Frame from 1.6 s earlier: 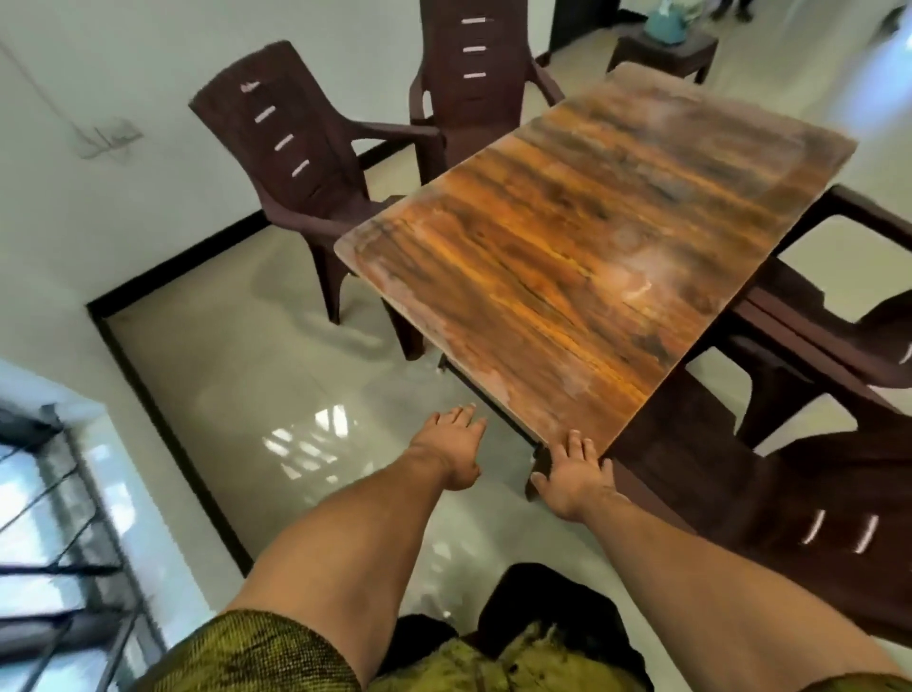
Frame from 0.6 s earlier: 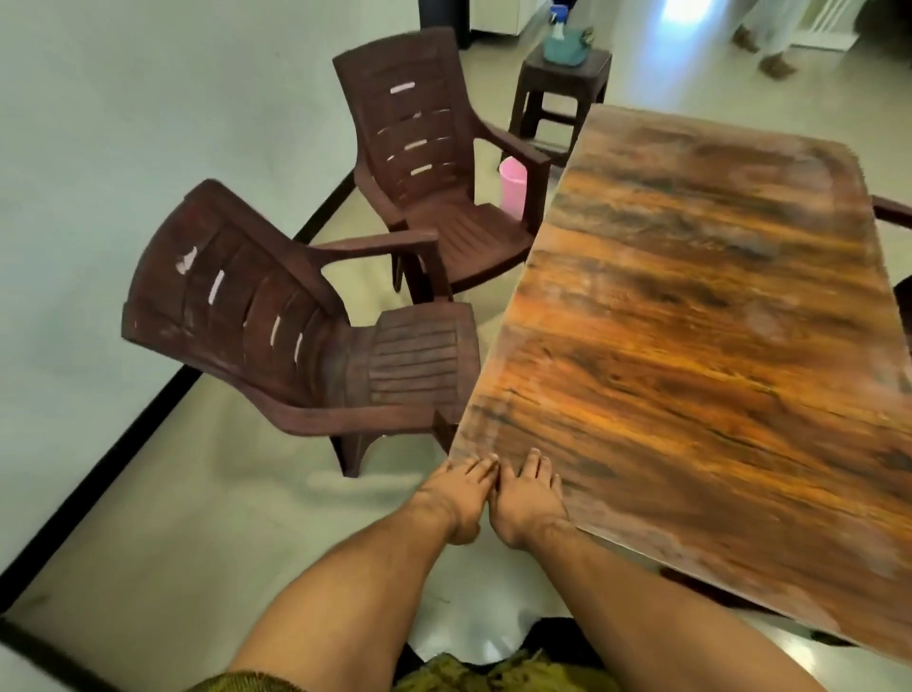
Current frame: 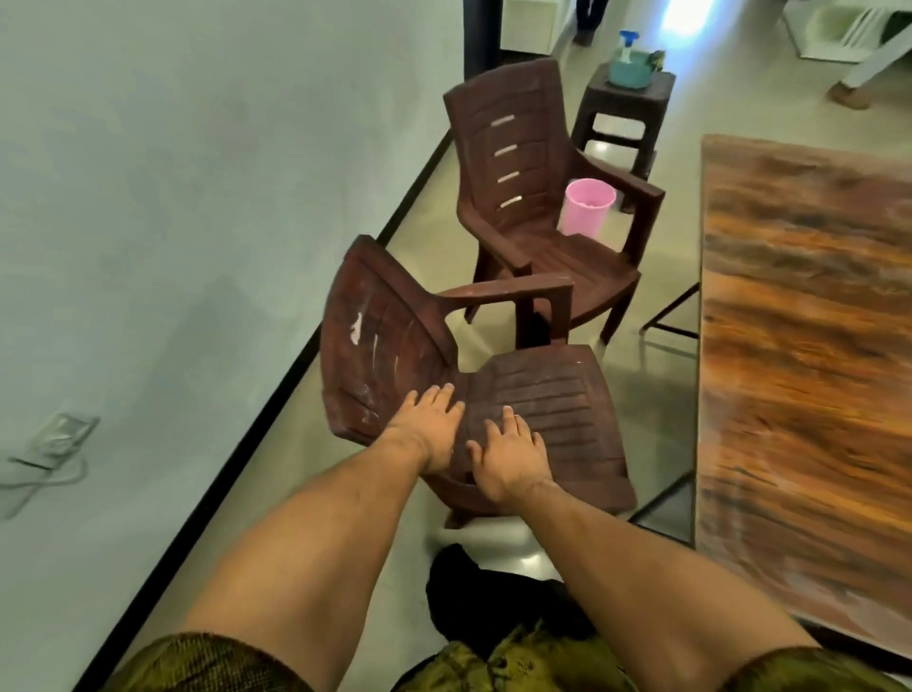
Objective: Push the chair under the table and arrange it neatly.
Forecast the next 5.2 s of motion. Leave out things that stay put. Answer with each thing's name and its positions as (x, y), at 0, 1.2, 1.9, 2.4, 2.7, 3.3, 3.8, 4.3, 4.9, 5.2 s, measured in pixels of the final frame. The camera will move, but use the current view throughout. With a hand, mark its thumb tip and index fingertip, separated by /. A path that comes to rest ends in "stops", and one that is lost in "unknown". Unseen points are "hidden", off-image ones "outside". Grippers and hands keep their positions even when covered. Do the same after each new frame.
maroon plastic armchair: (484, 392) (479, 385) (488, 377) (502, 375) (498, 361) (520, 362) (513, 364) (551, 383) (559, 386) (568, 375)
left hand: (453, 444)/(462, 394) (354, 335)/(358, 340) (381, 317)/(380, 317) (395, 321)/(408, 316) (361, 297)/(383, 297) (385, 268)/(426, 273) (382, 264)/(417, 259) (416, 277)/(458, 290) (444, 275)/(461, 277) (464, 247)/(478, 257)
right hand: (473, 439)/(487, 421) (348, 337)/(359, 363) (325, 320)/(355, 352) (334, 291)/(374, 340) (345, 288)/(367, 339) (385, 262)/(403, 313) (379, 261)/(388, 309) (419, 281)/(440, 337) (427, 285)/(452, 335) (456, 241)/(481, 278)

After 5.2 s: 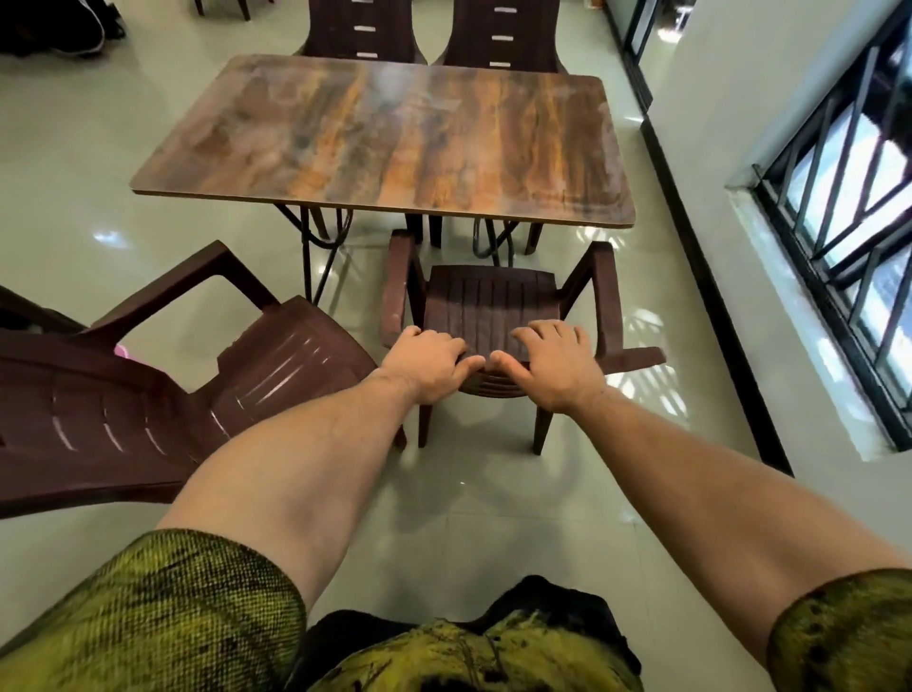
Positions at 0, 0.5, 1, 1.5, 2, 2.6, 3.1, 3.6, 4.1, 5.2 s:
maroon plastic armchair: (492, 317) (470, 328) (470, 328) (470, 328) (470, 328) (470, 328) (475, 319) (476, 322) (484, 336) (471, 342)
maroon plastic armchair: (228, 407) (228, 407) (216, 406) (209, 403) (228, 359) (271, 313) (277, 307) (283, 312) (286, 324) (281, 324)
left hand: (480, 355)/(457, 359) (145, 373)/(143, 360) outside outside (45, 382)/(33, 408) (171, 316)/(157, 338) (242, 344)/(237, 336) (238, 341)/(237, 343) (239, 364)/(246, 363) (235, 358)/(225, 352)
right hand: (495, 351)/(515, 333) (143, 370)/(197, 358) outside outside (42, 428)/(84, 403) (188, 335)/(221, 331) (371, 359)/(387, 328) (403, 348)/(398, 346) (411, 376)/(398, 371) (284, 344)/(321, 307)

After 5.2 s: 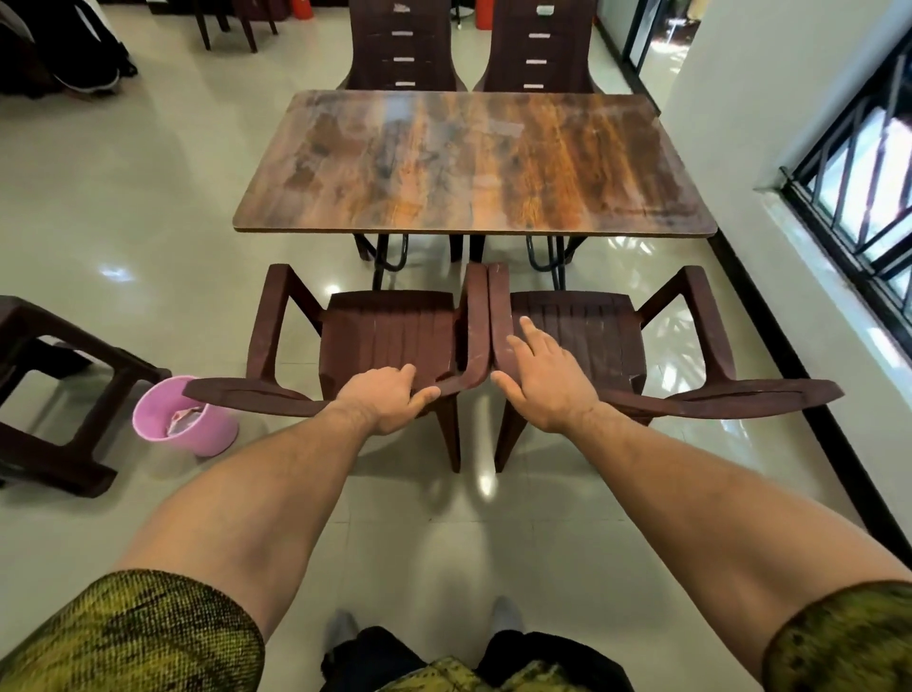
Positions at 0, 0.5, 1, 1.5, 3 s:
maroon plastic armchair: (388, 350) (370, 364) stops
left hand: (437, 386)/(409, 381) (280, 396)/(273, 380) (212, 331)/(223, 307) (213, 242)/(229, 223) (249, 122)/(275, 123)
right hand: (495, 370)/(511, 333) (296, 387)/(326, 372) (232, 322)/(259, 319) (238, 244)/(267, 233) (251, 131)/(272, 147)

